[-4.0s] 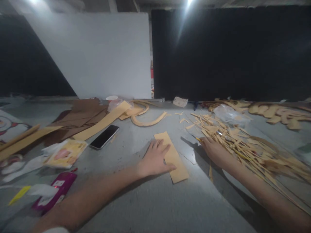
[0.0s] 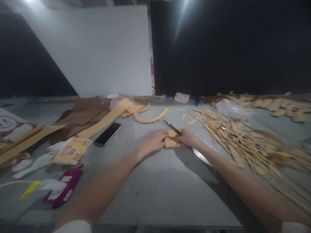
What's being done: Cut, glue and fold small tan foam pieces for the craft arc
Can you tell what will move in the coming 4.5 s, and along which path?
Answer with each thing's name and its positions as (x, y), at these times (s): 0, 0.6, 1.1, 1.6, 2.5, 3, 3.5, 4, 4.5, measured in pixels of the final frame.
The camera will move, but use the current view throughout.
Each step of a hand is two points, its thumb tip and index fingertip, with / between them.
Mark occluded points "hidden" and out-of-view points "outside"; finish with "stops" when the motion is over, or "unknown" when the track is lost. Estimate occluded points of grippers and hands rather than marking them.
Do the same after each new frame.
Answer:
yellow utility knife: (175, 129) (175, 129) (175, 129) (178, 137) (183, 135) (176, 141) (175, 141) (181, 150) (204, 157)
left hand: (165, 141)/(171, 136) (175, 147)/(171, 133) (174, 146)/(171, 133) (173, 147)/(172, 134) (173, 146)/(169, 134) (171, 142)/(173, 136) stops
right hand: (174, 138)/(178, 141) (174, 139)/(180, 144) (172, 138)/(179, 140) (175, 149)/(183, 141) (185, 141)/(183, 137) (179, 148)/(174, 137) (178, 146)/(174, 137) (185, 157)/(180, 147) (208, 165)/(200, 150)

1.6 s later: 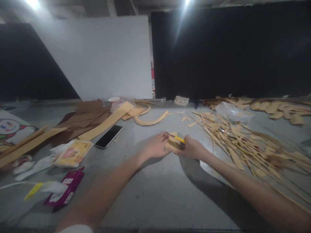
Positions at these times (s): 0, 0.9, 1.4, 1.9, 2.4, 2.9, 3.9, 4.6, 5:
tan foam strip: (172, 143) (172, 141) (171, 141) (171, 142) (172, 142) (173, 142) (171, 142) (169, 142) (167, 137)
yellow utility knife: (178, 139) (183, 137) (176, 143) (175, 142) (181, 151) (202, 157) (187, 132) (187, 132) (192, 128)
left hand: (174, 150)/(172, 137) (174, 149)/(170, 137) (171, 144)/(173, 138) (170, 141)/(171, 138) (170, 141)/(170, 141) (171, 143)/(170, 140) (173, 146)/(173, 137) (167, 146)/(172, 139) (168, 143)/(169, 144)
right hand: (175, 152)/(183, 144) (186, 144)/(184, 139) (180, 150)/(175, 140) (179, 148)/(175, 139) (186, 160)/(180, 149) (208, 167)/(200, 153) (171, 143)/(168, 135) (185, 142)/(179, 136) (190, 126)/(194, 125)

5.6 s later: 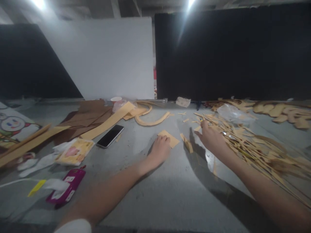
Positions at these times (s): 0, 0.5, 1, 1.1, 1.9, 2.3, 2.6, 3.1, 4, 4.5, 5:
tan foam strip: (170, 139) (171, 141) (170, 140) (170, 140) (170, 141) (170, 140) (170, 140) (170, 140) (171, 142) (169, 149) (168, 147)
yellow utility knife: (202, 126) (186, 130) (172, 139) (172, 139) (173, 140) (173, 140) (173, 140) (174, 141) (199, 154) (195, 142) (190, 134)
thin tan foam offcut: hidden hidden hidden hidden hidden hidden hidden hidden (174, 140) (179, 137) (184, 134)
left hand: (166, 145)/(169, 145) (170, 143)/(171, 141) (170, 144)/(171, 136) (169, 144)/(171, 137) (169, 143)/(171, 137) (170, 144)/(170, 136) (170, 144)/(171, 137) (170, 144)/(171, 138) (170, 145)/(169, 141) (169, 152)/(171, 142) (163, 148)/(161, 149)
right hand: (195, 132)/(200, 127) (186, 138)/(186, 131) (177, 145)/(172, 134) (177, 146)/(172, 135) (177, 147)/(172, 137) (177, 146)/(173, 137) (175, 146)/(172, 137) (177, 146)/(173, 138) (204, 162)/(197, 149) (169, 151)/(165, 140) (187, 140)/(189, 133)

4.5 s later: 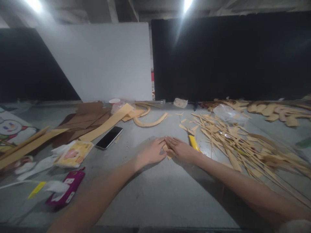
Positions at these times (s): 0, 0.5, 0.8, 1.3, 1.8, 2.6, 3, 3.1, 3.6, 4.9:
yellow utility knife: (192, 141) (188, 134) (190, 139) (175, 148) (173, 148) (187, 162) (183, 136) stops
thin tan foam offcut: (177, 137) (182, 134) (185, 139) (185, 139) (185, 139) (185, 139) hidden hidden hidden hidden
left hand: (168, 152)/(169, 142) (162, 149)/(160, 149) (161, 149)/(168, 150) (166, 150)/(170, 146) (166, 151)/(170, 146) (165, 150)/(171, 144) (165, 149)/(169, 147) (165, 149)/(168, 147) (166, 148)/(169, 146) (167, 149)/(164, 146)
right hand: (167, 151)/(164, 140) (185, 140)/(187, 133) (197, 146)/(194, 138) (185, 156)/(176, 145) (179, 156)/(175, 147) (193, 170)/(186, 158) (186, 145)/(183, 138) (178, 144)/(176, 137) (171, 149)/(164, 142) (170, 146)/(169, 143)

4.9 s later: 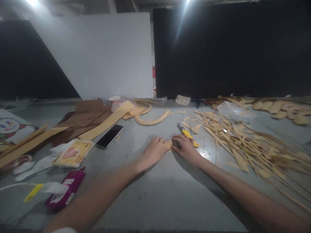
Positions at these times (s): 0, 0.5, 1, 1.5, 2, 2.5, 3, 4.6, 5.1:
tan foam strip: (168, 145) (165, 152) (164, 154) (166, 156) (165, 158) (165, 159) (165, 160) (169, 144) (169, 145)
left hand: (169, 148)/(166, 145) (172, 144)/(165, 150) (171, 146)/(165, 151) (173, 149)/(168, 154) (175, 151)/(165, 154) (172, 151)/(167, 155) (171, 153)/(166, 157) (175, 148)/(171, 153) (176, 148)/(171, 153)
right hand: (172, 145)/(172, 142) (172, 144)/(175, 150) (178, 139)/(179, 145) (173, 145)/(173, 149) (175, 148)/(175, 151) stops

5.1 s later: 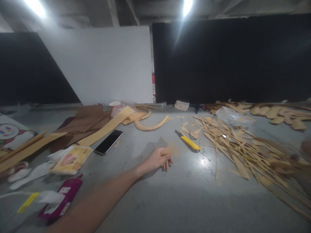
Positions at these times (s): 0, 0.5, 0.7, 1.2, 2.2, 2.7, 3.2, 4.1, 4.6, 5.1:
tan foam strip: (169, 151) (168, 147) (165, 147) (161, 148) (163, 156) (166, 146) (165, 146) (167, 145) (166, 156) (164, 160)
green and white glue stick: hidden hidden (215, 131) (174, 145) (165, 142) (181, 140) (179, 143) (187, 145) (181, 156) (176, 154)
left hand: (175, 154)/(171, 160) (172, 151)/(170, 150) (167, 150)/(167, 144) (175, 154)/(175, 150) (171, 146)/(167, 146) (168, 152)/(166, 143) (159, 148)/(163, 140) (163, 139)/(169, 141) (162, 150)/(164, 139) (158, 148)/(162, 147)

